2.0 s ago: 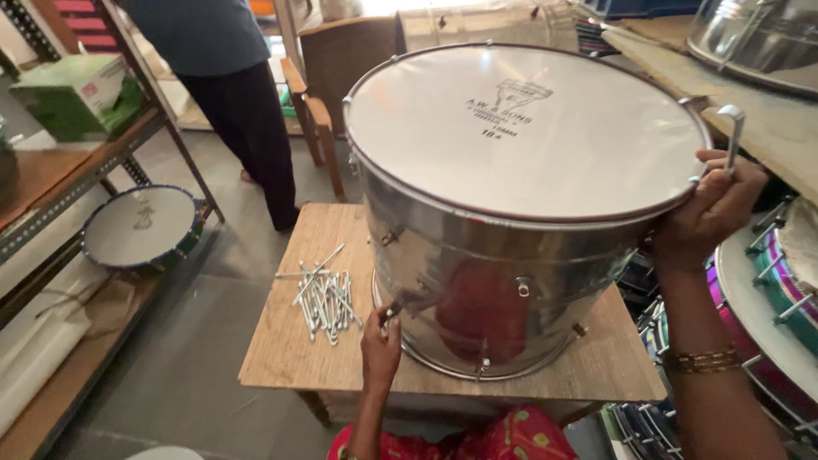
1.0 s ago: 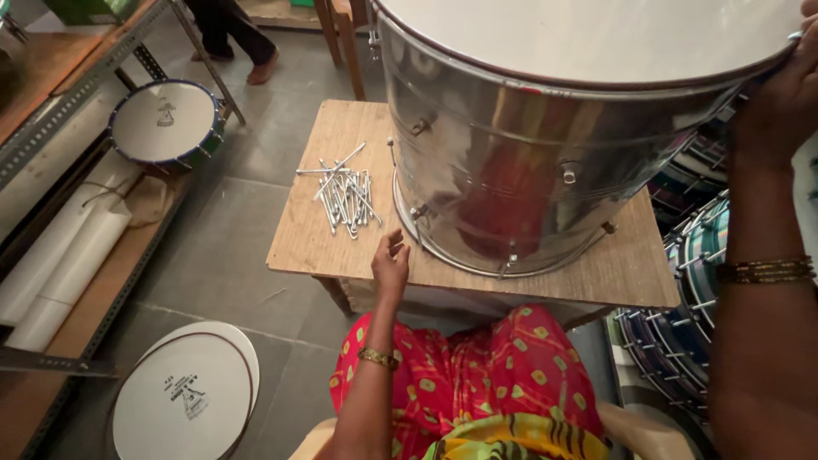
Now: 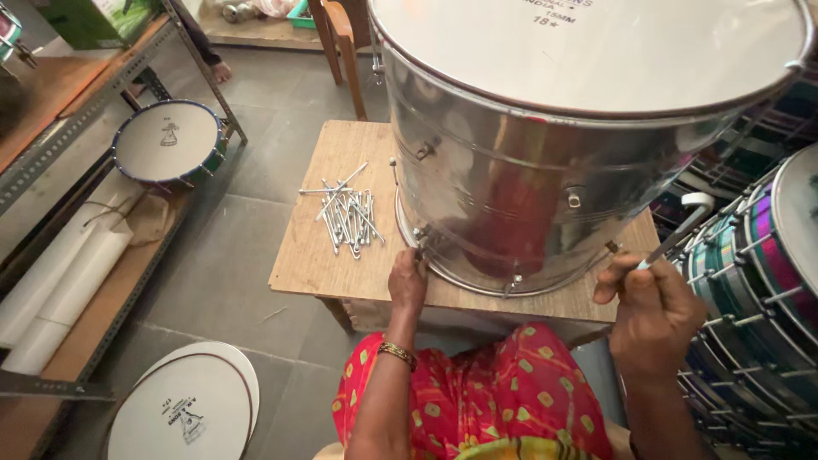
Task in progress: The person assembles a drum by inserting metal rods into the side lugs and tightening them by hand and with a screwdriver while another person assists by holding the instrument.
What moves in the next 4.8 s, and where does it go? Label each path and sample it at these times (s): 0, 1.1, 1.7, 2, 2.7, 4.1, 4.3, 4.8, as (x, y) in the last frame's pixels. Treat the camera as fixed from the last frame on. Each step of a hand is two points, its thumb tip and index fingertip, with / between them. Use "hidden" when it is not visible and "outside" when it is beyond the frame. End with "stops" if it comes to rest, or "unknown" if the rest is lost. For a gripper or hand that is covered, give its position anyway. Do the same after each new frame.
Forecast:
hooked metal tension rod: (674, 235) (516, 235) outside outside outside outside outside outside
left hand: (426, 260)/(418, 254) (524, 246)/(534, 224) outside outside outside outside outside (604, 20)/(614, 5)
right hand: (638, 270)/(619, 264) (538, 280)/(515, 287) (601, 54)/(586, 50) (593, 73)/(586, 67) (595, 63)/(593, 59) (604, 50)/(602, 43) (662, 6)/(636, 15) outside

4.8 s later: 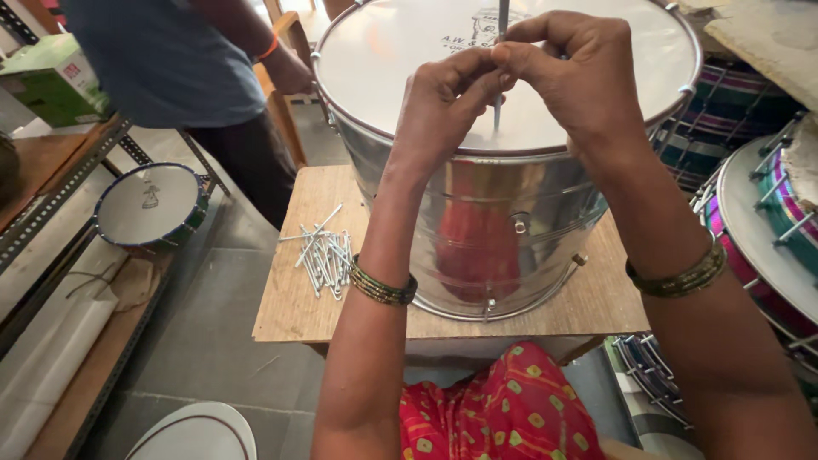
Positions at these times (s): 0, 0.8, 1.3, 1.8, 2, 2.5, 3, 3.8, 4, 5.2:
hooked metal tension rod: (501, 57) (782, 63) (605, 199) (558, 194) (552, 191) (550, 184) (545, 188) (543, 190) (543, 189) hidden
small metal nut: hidden hidden hidden hidden hidden hidden hidden (523, 277) (527, 278) (526, 247)
left hand: (505, 73)/(513, 60) (548, 166)/(545, 142) (549, 164)/(548, 142) (536, 162)/(557, 137) (536, 164)/(557, 137) (560, 165)/(566, 131) (577, 154)/(558, 143) stops
right hand: (502, 50)/(500, 38) (803, 28)/(800, 31) (606, 197)/(608, 187) (561, 198)/(562, 185) (551, 198)/(553, 188) (549, 186)/(555, 187) (539, 274)/(540, 274) (534, 283)/(525, 271) (534, 284)/(527, 265) (537, 251)/(522, 255)

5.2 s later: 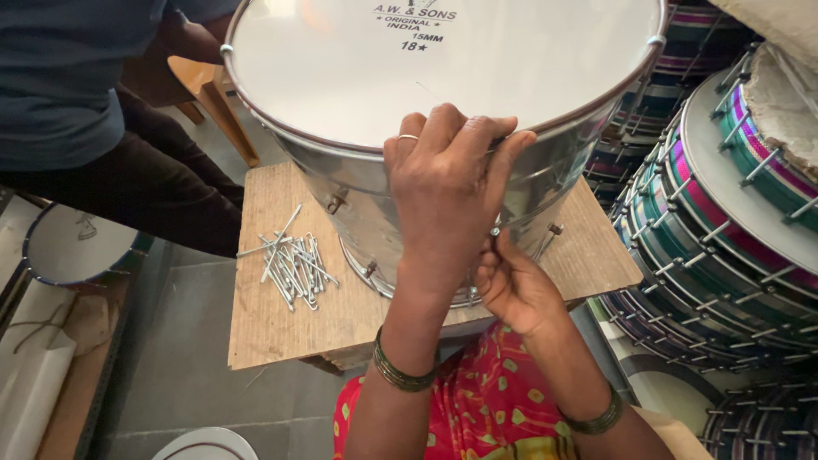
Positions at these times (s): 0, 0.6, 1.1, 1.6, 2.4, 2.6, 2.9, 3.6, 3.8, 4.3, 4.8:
small metal tightening tool: hidden hidden hidden hidden (514, 252) (536, 214) (510, 238) (512, 226) (519, 228) (519, 221) (510, 238)
right hand: (506, 233)/(492, 239) (508, 226)/(492, 240) (507, 226)/(495, 242) (508, 223)/(496, 246) (491, 246)/(510, 259) (523, 212)/(541, 222) (483, 242)/(516, 240) (514, 229)/(541, 242) (491, 238)/(519, 237) (495, 229)/(521, 230) (485, 232)/(496, 229)

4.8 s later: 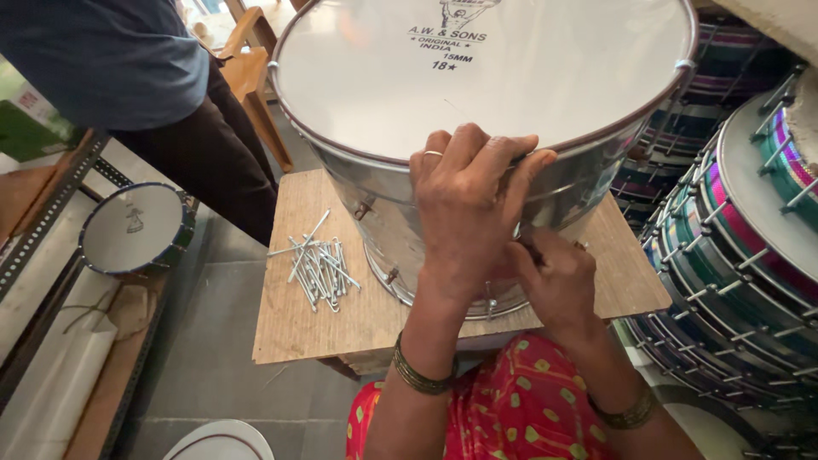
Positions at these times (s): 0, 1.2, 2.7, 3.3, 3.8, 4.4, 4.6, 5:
large steel drum with white head: (477, 149) (477, 147) (481, 153) (478, 151) (474, 148) (470, 151) (472, 155) (493, 152)
left hand: (547, 156)/(528, 144) (552, 157)/(530, 144) (551, 158)/(529, 145) (550, 157)/(531, 144) (544, 157)/(526, 144) (539, 158)/(521, 145) (543, 158)/(525, 146) (458, 180)/(436, 148)
right hand: (508, 244)/(519, 242) (527, 236)/(522, 252) (529, 236)/(516, 253) (529, 232)/(515, 248) (527, 234)/(520, 250) (526, 235)/(525, 252) (527, 235)/(519, 246) (569, 238)/(549, 245)

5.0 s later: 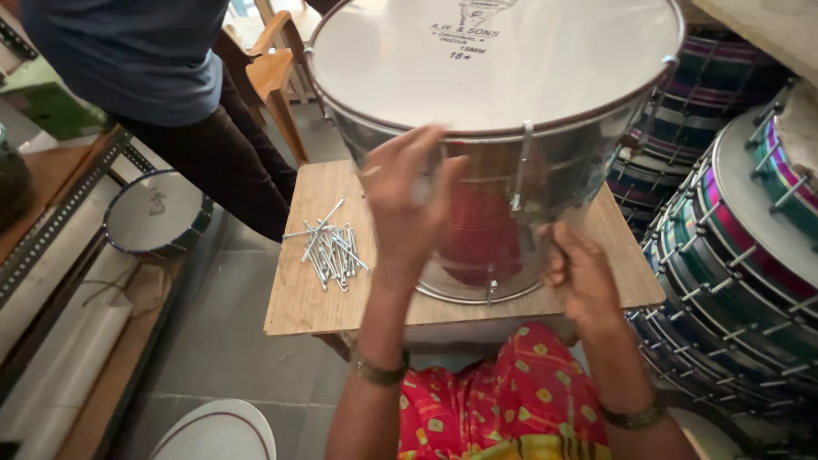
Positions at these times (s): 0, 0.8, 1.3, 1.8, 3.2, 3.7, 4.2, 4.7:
large steel drum with white head: (488, 134) (480, 133) (476, 142) (474, 158) (489, 160) stops
hooked metal tension rod: hidden hidden hidden hidden hidden (317, 252) (389, 301) (458, 316)
left hand: (457, 159)/(439, 128) (366, 177)/(377, 206) (393, 204)/(402, 230) (470, 234)/(468, 253) (364, 273)/(366, 272) (320, 248)/(316, 245) (407, 303)/(404, 294) (455, 295)/(450, 271)
right hand: (563, 227)/(544, 235) (484, 266)/(557, 201) (490, 258)/(588, 198) (559, 239)/(607, 170) (496, 354)/(488, 349) (491, 353)/(482, 348) (467, 369)/(461, 344) (476, 362)/(466, 354)

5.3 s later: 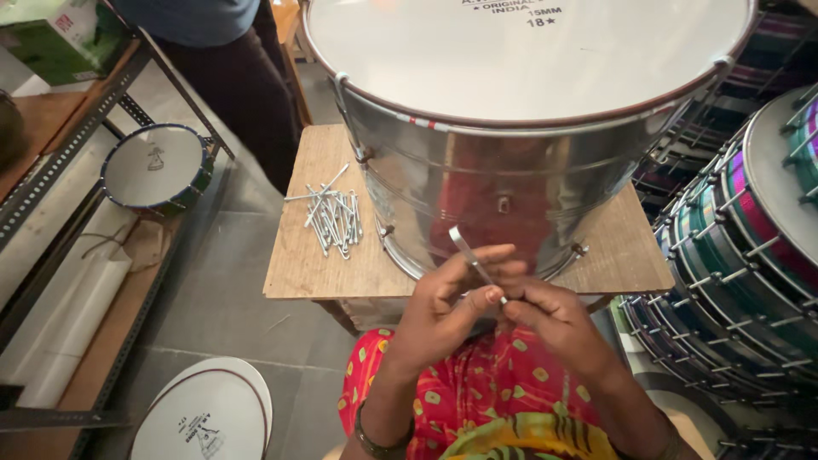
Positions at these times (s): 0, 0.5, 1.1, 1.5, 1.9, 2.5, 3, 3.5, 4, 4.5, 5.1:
large steel drum with white head: (511, 125) (511, 125) (511, 125) (511, 125) (511, 125) (511, 125) (511, 125) (511, 125) (529, 138) (529, 145) (528, 147)
hooked metal tension rod: (477, 264) (488, 257) (486, 252) (475, 263) (474, 255) (466, 253) (521, 279) (599, 195) (560, 169) (562, 171) (542, 169)
left hand: (493, 288)/(499, 262) (499, 273)/(490, 255) (496, 273)/(494, 254) (494, 273)/(494, 260) (491, 272)/(488, 256) (479, 271)/(475, 258) (515, 300)/(519, 285) (493, 160)/(483, 125) (519, 129)/(515, 97) (517, 134)/(511, 100) (548, 146)/(524, 102)
right hand: (507, 308)/(492, 296) (512, 306)/(500, 299) (510, 300)/(497, 293) (499, 310)/(489, 301) (493, 313)/(490, 300) (513, 301)/(508, 299) (529, 287)/(525, 273) (591, 199)/(598, 192) (551, 175)/(559, 170) (550, 179)/(556, 181) (540, 192)/(540, 187)

